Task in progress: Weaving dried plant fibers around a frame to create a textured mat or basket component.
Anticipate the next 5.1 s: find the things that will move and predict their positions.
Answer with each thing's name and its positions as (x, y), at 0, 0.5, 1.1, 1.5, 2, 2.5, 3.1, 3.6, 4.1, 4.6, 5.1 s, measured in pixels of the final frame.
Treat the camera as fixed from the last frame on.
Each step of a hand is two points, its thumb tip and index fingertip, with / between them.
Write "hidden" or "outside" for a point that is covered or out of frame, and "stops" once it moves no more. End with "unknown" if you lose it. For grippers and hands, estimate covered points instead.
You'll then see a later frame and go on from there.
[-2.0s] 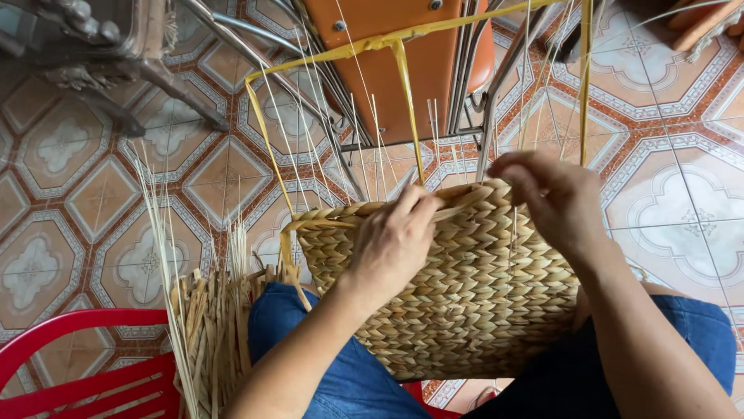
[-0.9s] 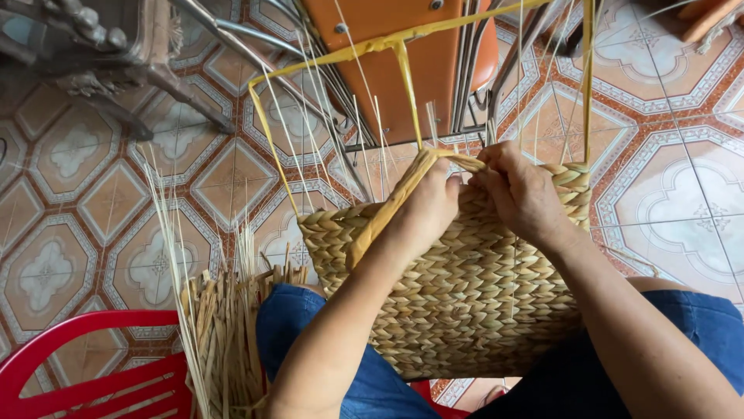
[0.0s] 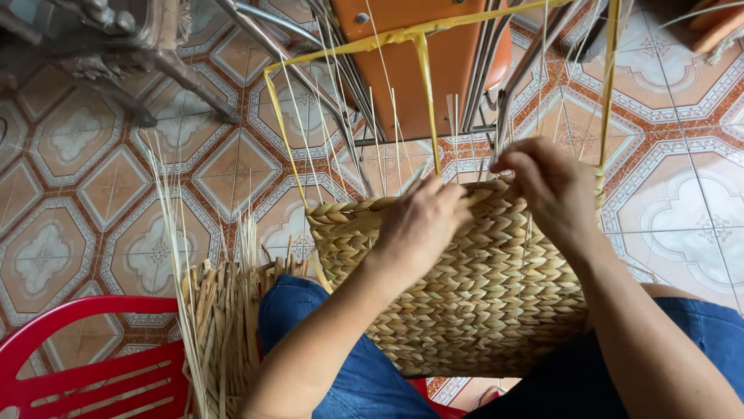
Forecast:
woven fiber panel on yellow frame: (459, 265) (458, 267) (456, 270) (457, 268) (460, 262) (459, 265) (467, 265) (455, 267) (456, 267) (449, 266) (444, 262)
dried fiber strand with tapered tip: (477, 196) (465, 169) (444, 218) (427, 231) (431, 327) (420, 293) (410, 288) (407, 278) (413, 279) (357, 278) (397, 69)
flat dried fiber strand: hidden hidden hidden hidden hidden hidden (131, 284) (361, 230) (354, 223) (421, 193) (406, 204)
left hand: (472, 212)/(458, 194) (447, 180)/(453, 156) (440, 197)/(429, 195) (398, 257)/(386, 235) outside/(363, 394) (267, 274)/(258, 275) (74, 232)/(87, 228) (462, 187)/(456, 180) (461, 189)/(453, 184) (411, 195)/(420, 192) (354, 154)/(380, 148)
right hand: (507, 162)/(500, 157) (469, 182)/(472, 166) (461, 187)/(461, 180) (469, 187)/(466, 170) (490, 188)/(477, 176) (484, 191)/(474, 176) (488, 186)/(484, 165) (492, 189)/(498, 181) (476, 194)/(479, 188) (465, 171)/(464, 163) (453, 166)/(462, 155)

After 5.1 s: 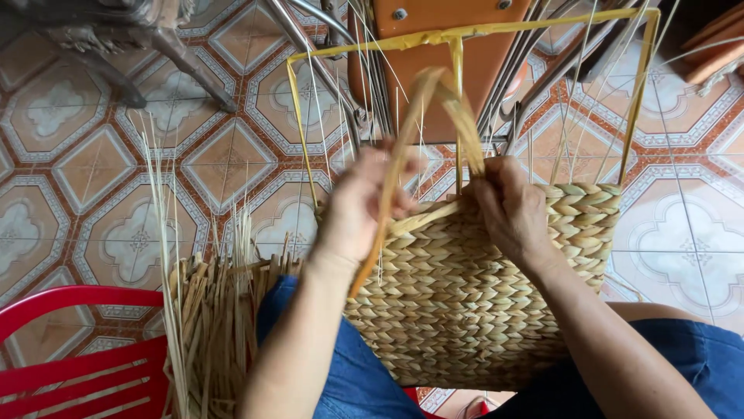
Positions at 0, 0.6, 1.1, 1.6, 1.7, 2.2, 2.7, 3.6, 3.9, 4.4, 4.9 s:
woven fiber panel on yellow frame: (465, 279) (464, 292) (465, 290) (467, 299) (468, 303) (471, 301) (480, 292) (483, 300) (481, 297) stops
dried fiber strand with tapered tip: (430, 81) (516, 66) (411, 266) (411, 266) (411, 266) (411, 266) (411, 266) (453, 243) (435, 222) (414, 192) (418, 168)
flat dried fiber strand: (424, 216) (428, 237) (361, 221) (335, 245) (333, 254) (345, 257) (383, 261) (336, 283) (339, 277) (344, 269) (349, 261)
left hand: (388, 164)/(412, 160) (456, 181)/(433, 137) (298, 213)/(303, 203) (317, 239)/(324, 217) (316, 247)/(323, 224) (325, 251)/(330, 231) (346, 321)/(339, 311) (442, 258)/(435, 253) (426, 241)/(416, 241) (442, 234)/(418, 224) (472, 187)/(474, 183)
right hand: (475, 183)/(485, 172) (466, 191)/(472, 193) (616, 178)/(607, 165) (638, 195)/(611, 193) (642, 200)/(617, 198) (649, 209)/(626, 211) (672, 219)/(649, 222) (477, 244)/(472, 209) (487, 228)/(473, 192) (478, 213)/(477, 198) (493, 201)/(489, 194)

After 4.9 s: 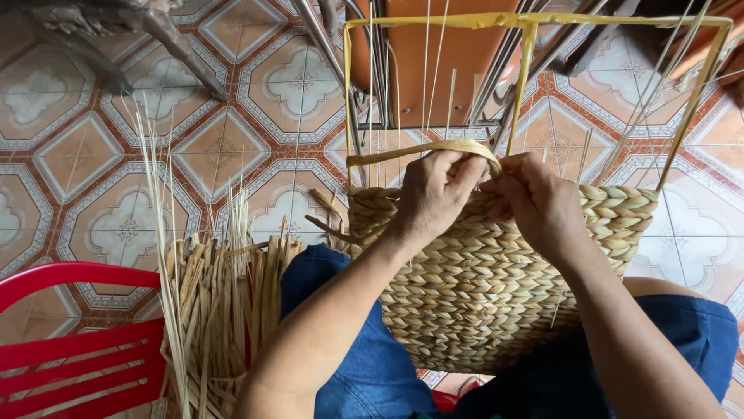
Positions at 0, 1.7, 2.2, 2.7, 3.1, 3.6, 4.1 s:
woven fiber panel on yellow frame: (494, 270) (486, 274) (498, 287) stops
dried fiber strand with tapered tip: (430, 147) (420, 198) (422, 198) (420, 211) stops
flat dried fiber strand: (360, 240) (416, 222) (423, 232) stops
long thin pale stick: hidden (630, 127) (630, 127) (625, 125) (609, 117) (633, 133) (626, 101)
left hand: (486, 164)/(487, 161) (380, 206)/(377, 200) (396, 201)/(383, 186) (601, 160)/(607, 144) (587, 162)/(589, 167) (582, 163)/(585, 162) (594, 152)/(591, 151)
right hand: (504, 179)/(500, 172) (480, 178)/(488, 174) (610, 405)/(618, 373) unknown

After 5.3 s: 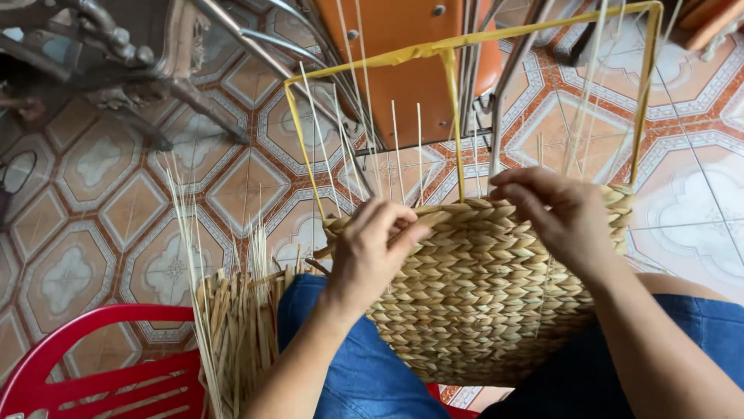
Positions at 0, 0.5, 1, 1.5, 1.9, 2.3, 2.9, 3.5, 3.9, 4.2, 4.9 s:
woven fiber panel on yellow frame: (474, 285) (469, 294) (464, 288) (463, 283) (456, 285) (465, 283) (465, 289) (442, 279) (465, 276) (459, 278) (468, 280)
dried fiber strand with tapered tip: (424, 212) (386, 225) (379, 225) (389, 226) (391, 227) (393, 225) (387, 224) (365, 217) (365, 217) (365, 217) hidden
flat dried fiber strand: hidden (405, 246) (370, 304) (381, 299) (378, 299) (380, 297) (370, 297) (350, 283) (427, 230) (430, 221) (313, 180)
thin pale stick: hidden hidden hidden hidden hidden (256, 235) (52, 176) (360, 127) (470, 109) (469, 142) hidden
left hand: (422, 225)/(407, 217) (396, 271)/(389, 254) (240, 345)/(250, 322) (251, 275)/(254, 272) (279, 253)/(279, 255) (252, 220)/(256, 225) (39, 200)/(69, 203) (443, 298)/(445, 283) (443, 249)/(423, 245) (443, 235)/(427, 229) (407, 228)/(387, 212)
right hand: (511, 188)/(500, 177) (446, 208)/(447, 198) (451, 201)/(454, 196) (466, 202)/(468, 203) (466, 202)/(466, 202) (471, 204)/(471, 207) (464, 207)/(461, 193) (534, 185)/(521, 189) (478, 107)/(475, 100) (444, 150)/(438, 143) (424, 206)/(429, 194)

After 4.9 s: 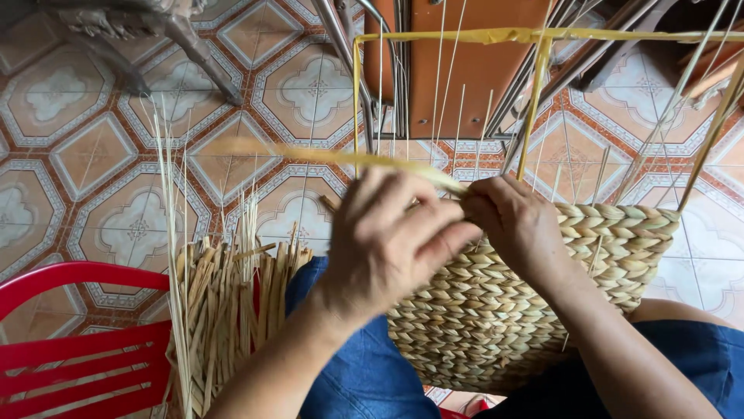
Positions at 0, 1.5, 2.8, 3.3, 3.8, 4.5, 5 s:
dried fiber strand with tapered tip: hidden (373, 212) (416, 187) (433, 218) (376, 163) (346, 105) (399, 204)
flat dried fiber strand: (355, 159) (449, 212) (438, 210) (426, 203) (387, 199) (391, 213) (393, 223)
left hand: (474, 228)/(452, 207) (431, 228)/(428, 209) (425, 200)/(413, 146) (409, 218)/(392, 191) (382, 212)/(365, 194) (371, 152)/(400, 160) (387, 207)/(371, 195)
right hand: (468, 205)/(474, 194) (482, 190)/(484, 176) (457, 186)/(449, 179) (459, 186)/(465, 174) (433, 198)/(438, 187) (448, 175)/(445, 172) (433, 188)/(440, 181)

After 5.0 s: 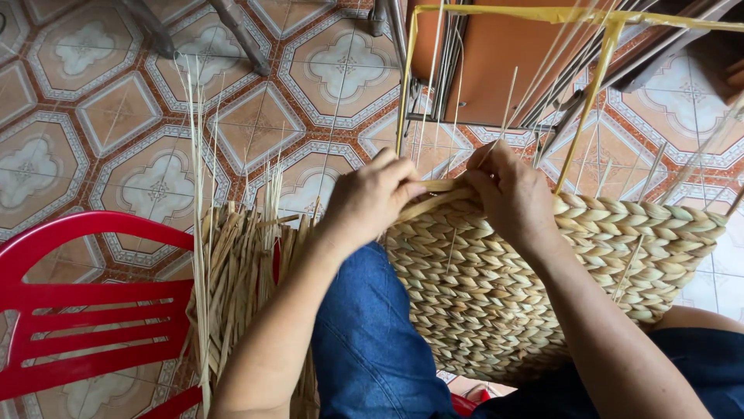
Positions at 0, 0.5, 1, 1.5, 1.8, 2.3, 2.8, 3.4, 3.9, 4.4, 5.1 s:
dried fiber strand with tapered tip: (436, 185) (443, 188) (430, 132) (424, 114) (406, 129) (425, 181) (386, 180) (417, 203) (418, 146) (418, 86) (412, 181)
flat dried fiber strand: (428, 204) hidden hidden hidden hidden (421, 195) (408, 206) (419, 188) hidden hidden (410, 208)
left hand: (422, 188)/(407, 174) (422, 195)/(423, 165) (436, 167)/(437, 161) (446, 153)/(450, 148) (437, 147)/(455, 139) (407, 186)/(391, 175) (351, 179)/(347, 175) (402, 212)/(393, 196) (421, 195)/(396, 184) (434, 130)/(441, 127) (396, 172)/(379, 163)
right hand: (470, 173)/(479, 166) (487, 172)/(484, 164) (460, 171)/(464, 162) (469, 164)/(467, 162) (463, 159)/(457, 160) (453, 172)/(458, 166) (455, 173)/(458, 171) (460, 171)/(460, 160) (437, 182)/(440, 173) (458, 163)/(460, 157) (442, 163)/(446, 159)

